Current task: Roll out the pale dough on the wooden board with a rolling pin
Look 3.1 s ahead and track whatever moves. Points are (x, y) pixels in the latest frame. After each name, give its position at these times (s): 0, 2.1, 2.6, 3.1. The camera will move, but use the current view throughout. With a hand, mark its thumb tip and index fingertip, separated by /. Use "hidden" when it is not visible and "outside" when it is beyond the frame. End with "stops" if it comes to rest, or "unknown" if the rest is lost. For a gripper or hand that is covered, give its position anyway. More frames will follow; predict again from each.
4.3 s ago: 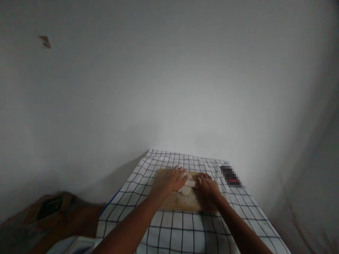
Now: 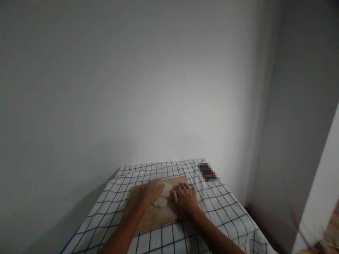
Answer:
wooden rolling pin: (167, 193) (166, 199) (163, 201) (156, 206)
right hand: (173, 190)/(176, 190) (174, 204)/(172, 196) (175, 218)/(168, 200) (164, 233)/(156, 206)

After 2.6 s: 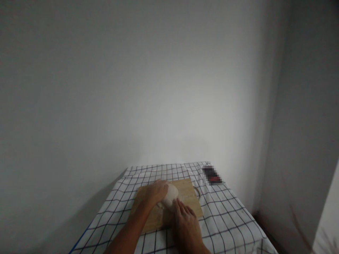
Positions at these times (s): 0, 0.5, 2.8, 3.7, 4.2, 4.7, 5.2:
wooden rolling pin: (168, 202) (161, 206) (169, 204) (171, 201) (170, 201) (171, 196) (169, 202)
right hand: (180, 220)/(173, 202) (169, 235)/(161, 207) (178, 197)/(179, 204) (180, 191)/(180, 192) (179, 191)/(179, 192) (179, 184)/(178, 185) (178, 193)/(178, 194)

